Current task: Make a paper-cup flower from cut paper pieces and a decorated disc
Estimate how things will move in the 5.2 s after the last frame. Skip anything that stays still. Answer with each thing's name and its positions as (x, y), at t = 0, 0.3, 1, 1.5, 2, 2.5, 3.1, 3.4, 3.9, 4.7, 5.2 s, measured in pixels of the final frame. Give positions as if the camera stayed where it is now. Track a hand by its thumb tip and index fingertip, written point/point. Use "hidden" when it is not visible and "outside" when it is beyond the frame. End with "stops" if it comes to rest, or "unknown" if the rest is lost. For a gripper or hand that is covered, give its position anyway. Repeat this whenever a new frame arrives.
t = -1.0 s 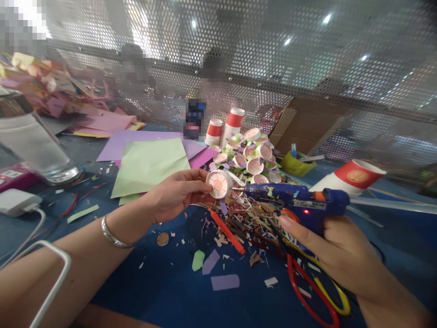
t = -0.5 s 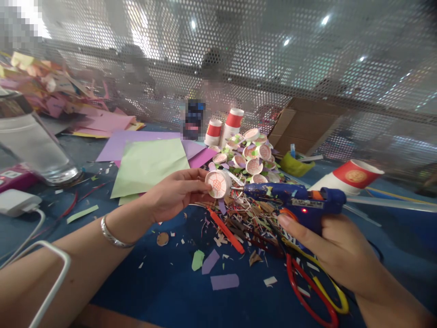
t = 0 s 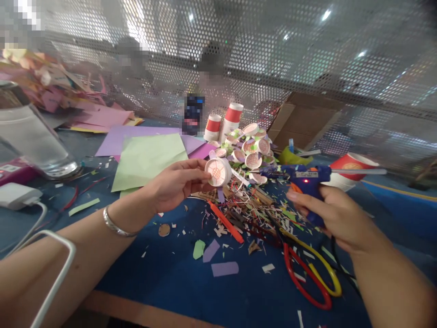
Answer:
decorated paper cup disc: (217, 172) (219, 175) (218, 176) (218, 175) (218, 174) (214, 171) (215, 174) (213, 175) (217, 178) (217, 187) (222, 198)
blue hot glue gun: (302, 178) (295, 187) (287, 201) (279, 214) (279, 214) (279, 214) (279, 214) (279, 214) (279, 214) (279, 214) hidden
small green paper petal: (199, 249) (199, 249) (199, 249) (197, 250) (218, 247) (210, 243) stops
left hand: (213, 175)/(212, 172) (213, 177)/(212, 175) (212, 177)/(211, 177) (211, 175)/(208, 176) (210, 175)/(208, 175) (207, 171)/(206, 171) (207, 174)/(207, 175) (207, 176)/(207, 178) (209, 178)/(209, 180) (211, 186)/(213, 187) (218, 198)/(221, 199)
right hand: (283, 193)/(294, 204) (287, 187)/(300, 208) (263, 199)/(271, 203) (198, 253)/(201, 245) (220, 242)/(218, 247) (218, 238)/(215, 236) (217, 247)/(215, 251) (220, 246)/(215, 248) (218, 246)/(221, 251) (231, 231)/(222, 231) (248, 224)/(232, 217)

